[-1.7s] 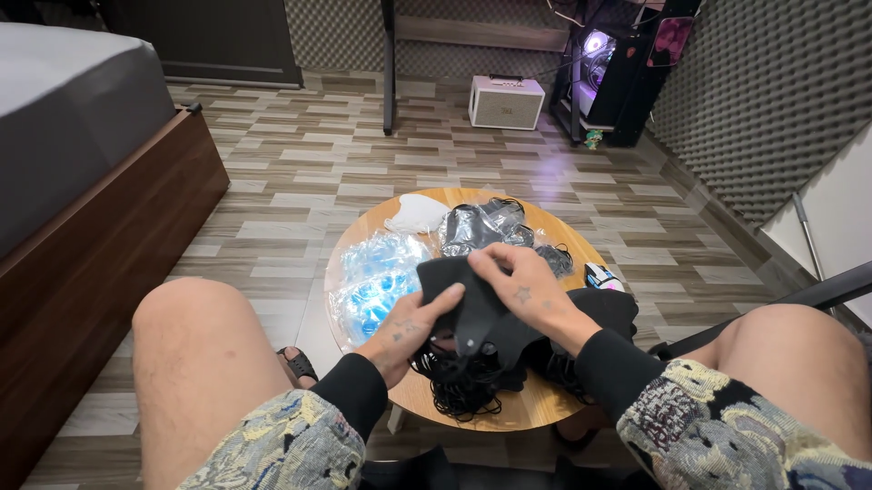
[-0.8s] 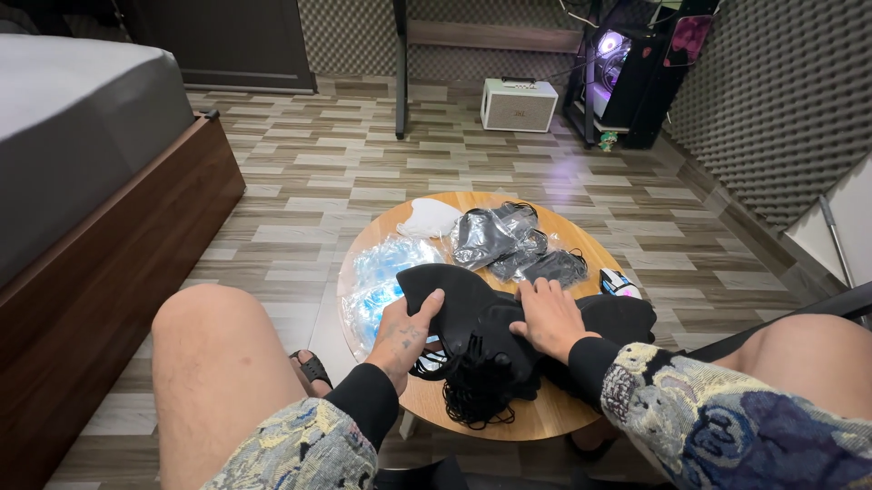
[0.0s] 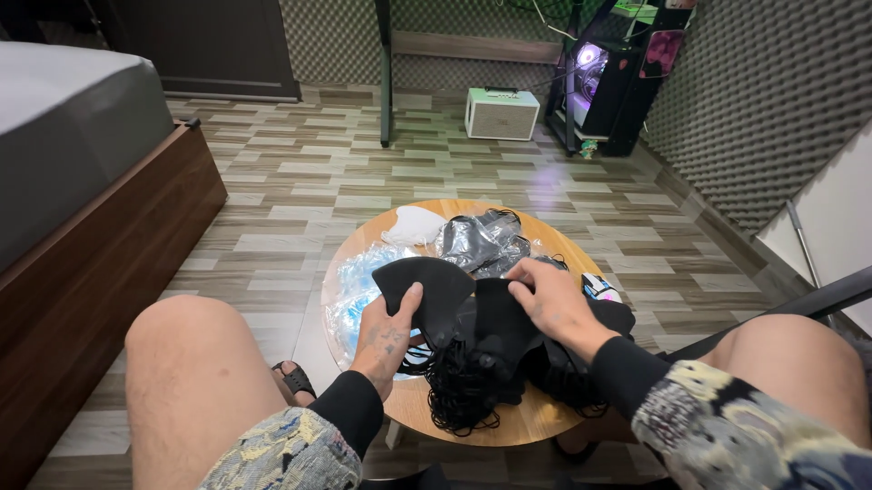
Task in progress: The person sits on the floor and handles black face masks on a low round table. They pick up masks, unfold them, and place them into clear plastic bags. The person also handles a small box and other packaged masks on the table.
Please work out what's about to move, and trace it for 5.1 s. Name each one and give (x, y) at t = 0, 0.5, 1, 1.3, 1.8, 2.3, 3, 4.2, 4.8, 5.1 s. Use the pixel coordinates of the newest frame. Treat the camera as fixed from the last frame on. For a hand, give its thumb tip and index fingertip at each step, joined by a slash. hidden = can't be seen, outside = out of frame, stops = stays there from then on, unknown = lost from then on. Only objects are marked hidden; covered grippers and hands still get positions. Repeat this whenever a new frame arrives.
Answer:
stack of black face masks: (428, 290) (430, 280) (457, 310) (468, 317) (480, 321) (475, 327) (436, 298) (438, 296) (436, 282) (460, 309)
black face mask: (501, 316) (485, 338) (478, 318) hidden hidden hidden hidden hidden hidden hidden
black face mask: hidden hidden hidden hidden hidden hidden (490, 338) (501, 317) (484, 338) (474, 312)
left hand: (426, 275)/(421, 289) (444, 277)/(440, 291) (467, 297)/(467, 322) (450, 266)/(463, 301) (440, 268)/(440, 275) (439, 277)/(446, 278) (436, 295)/(433, 309) (435, 293)/(433, 307) (449, 295)/(448, 309) (472, 310)/(470, 323)
right hand: (511, 285)/(506, 279) (482, 297)/(479, 291) (466, 278)/(471, 273) (468, 281)/(473, 274) (484, 277)/(478, 282) (483, 286)/(472, 297) (492, 304)/(494, 302) (518, 284)/(512, 284) (492, 298)/(488, 297) (477, 281)/(482, 277)

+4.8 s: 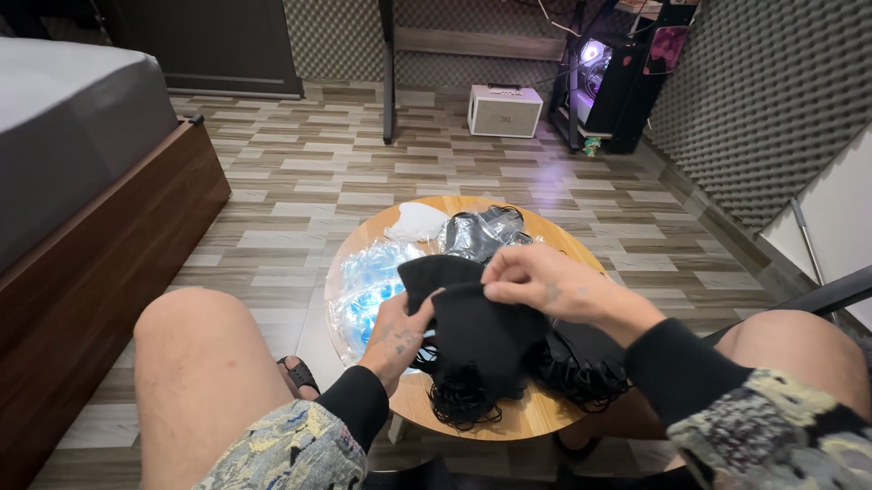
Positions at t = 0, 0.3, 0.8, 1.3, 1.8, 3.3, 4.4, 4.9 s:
stack of black face masks: (436, 275) (460, 302) (467, 306) (473, 305) (475, 306) (435, 291) (460, 303) (470, 307)
black face mask: (484, 329) (474, 304) hidden hidden hidden hidden hidden hidden
black face mask: hidden hidden hidden hidden hidden (495, 312) (474, 300) hidden
left hand: (449, 287)/(448, 302) (472, 302)/(470, 315) (462, 278)/(473, 312) (432, 260)/(435, 251) (456, 264)/(458, 275) (430, 289)/(423, 294) (459, 277)/(468, 299) (470, 275)/(465, 289)
right hand: (492, 290)/(488, 290) (477, 274)/(482, 270) (476, 269)/(478, 261) (485, 270)/(472, 280) (477, 273)/(468, 278) (504, 291)/(507, 287) (480, 271)/(489, 268) (480, 271)/(476, 282)

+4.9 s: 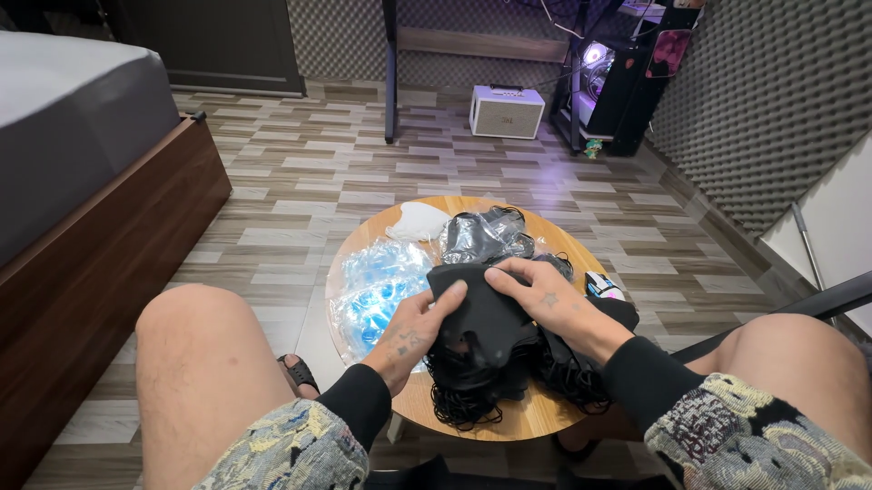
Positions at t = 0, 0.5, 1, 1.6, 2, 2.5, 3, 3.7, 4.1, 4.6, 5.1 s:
stack of black face masks: (474, 308) (475, 314) (484, 311) (495, 283) (504, 293) (505, 297) (504, 294) (502, 307) (509, 249) (501, 240) (502, 238)
clear plastic bag: hidden hidden hidden (384, 312) (384, 312) (381, 308) (390, 265) (446, 270) (453, 315) (466, 331) (467, 338)
left hand: (475, 275)/(468, 289) (435, 261)/(449, 267) (459, 274)/(470, 294) (422, 288)/(417, 304) (371, 328)/(338, 336) (371, 320)/(343, 322) (393, 270)/(380, 265) (422, 255)/(419, 258) (448, 280)/(438, 276) (464, 280)/(463, 278) (471, 291)/(465, 285)
right hand: (485, 272)/(480, 282) (480, 284)/(471, 293) (486, 273)/(480, 292) (491, 273)/(506, 290) (511, 284)/(517, 300) (511, 287)/(513, 303) (514, 282)/(514, 301) (492, 296)/(502, 307) (500, 236)/(508, 236) (495, 235)/(498, 237) (489, 231)/(490, 232)

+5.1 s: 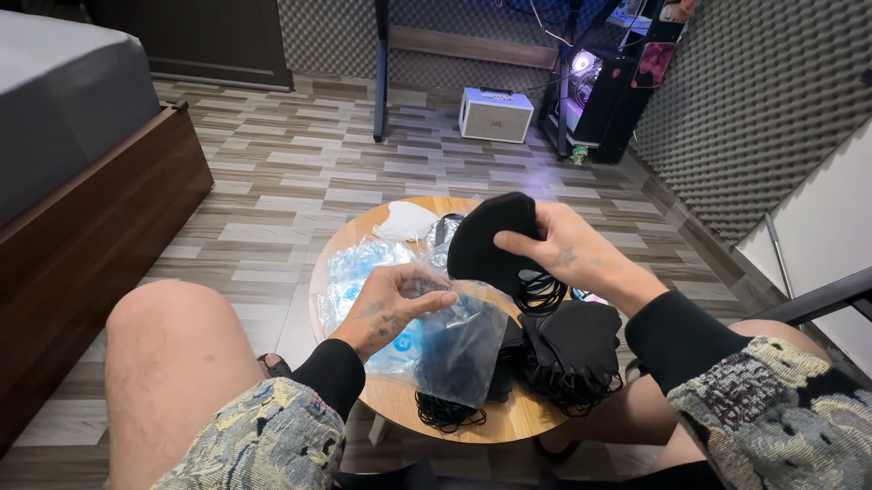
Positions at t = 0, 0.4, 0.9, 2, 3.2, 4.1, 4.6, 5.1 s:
stack of black face masks: (493, 242) (494, 256) (475, 274) (470, 284) (444, 272) (481, 264) (853, 215) hidden
clear plastic bag: (456, 343) (460, 343) (462, 333) (472, 284) (445, 270) (481, 267) (829, 222) hidden
left hand: (460, 294)/(455, 288) (472, 299)/(468, 292) (474, 289)/(465, 275) (472, 276)/(462, 275) (427, 260)/(416, 263) (477, 290)/(469, 294) (414, 278)/(414, 275) (396, 275)/(400, 268)
right hand: (481, 235)/(481, 235) (475, 256)/(479, 258) (483, 284)/(481, 276) (474, 261)/(480, 289) (509, 329)/(502, 340) (502, 279)/(505, 288) (740, 218)/(749, 219) unknown

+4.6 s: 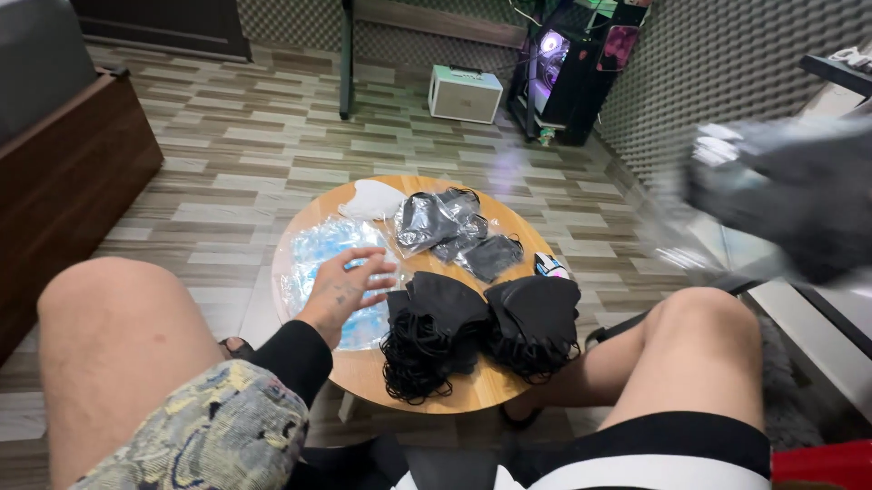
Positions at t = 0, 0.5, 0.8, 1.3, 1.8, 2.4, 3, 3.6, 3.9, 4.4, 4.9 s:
left hand: (384, 257)/(384, 254) (366, 253)/(370, 247) (373, 259)/(374, 251) (374, 260)/(375, 253) (376, 263)/(376, 257) (380, 294)/(385, 290) (401, 315)/(395, 313) (430, 313)/(393, 313) (437, 311)/(399, 307) (401, 306)/(379, 299) (393, 304)/(386, 301)

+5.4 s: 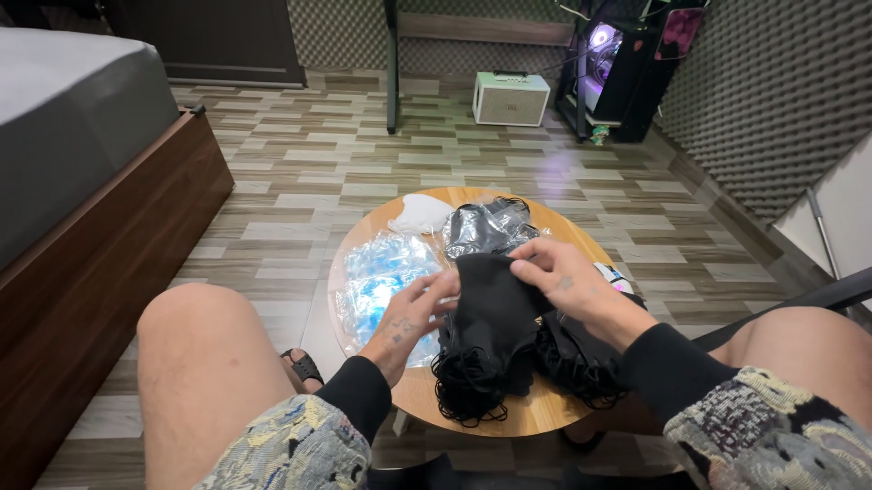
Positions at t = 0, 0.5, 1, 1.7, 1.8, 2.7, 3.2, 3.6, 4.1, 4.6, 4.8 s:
black face mask: (493, 297) (428, 290) (421, 288) (424, 290) (423, 291) (450, 297) (476, 310) (476, 307) (428, 290) stops
black face mask: hidden (483, 327) (483, 327) (490, 320) (493, 314) (478, 302) (484, 310) (484, 308) (432, 289) stops
left hand: (460, 271)/(451, 280) (432, 274)/(426, 283) (414, 267)/(416, 281) (416, 271)/(417, 284) (416, 271)/(417, 283) (447, 257)/(457, 279) (443, 257)/(444, 258) (437, 256)/(443, 254) (418, 271)/(425, 286) stops
right hand: (510, 269)/(503, 263) (497, 305)/(499, 289) (495, 332)/(502, 299) (507, 301)/(509, 294) (508, 291)/(509, 286) (481, 271)/(489, 270) (491, 263)/(487, 268) (494, 264)/(484, 273) (484, 269)/(487, 282) (487, 337)/(499, 306) (495, 325)/(508, 306)

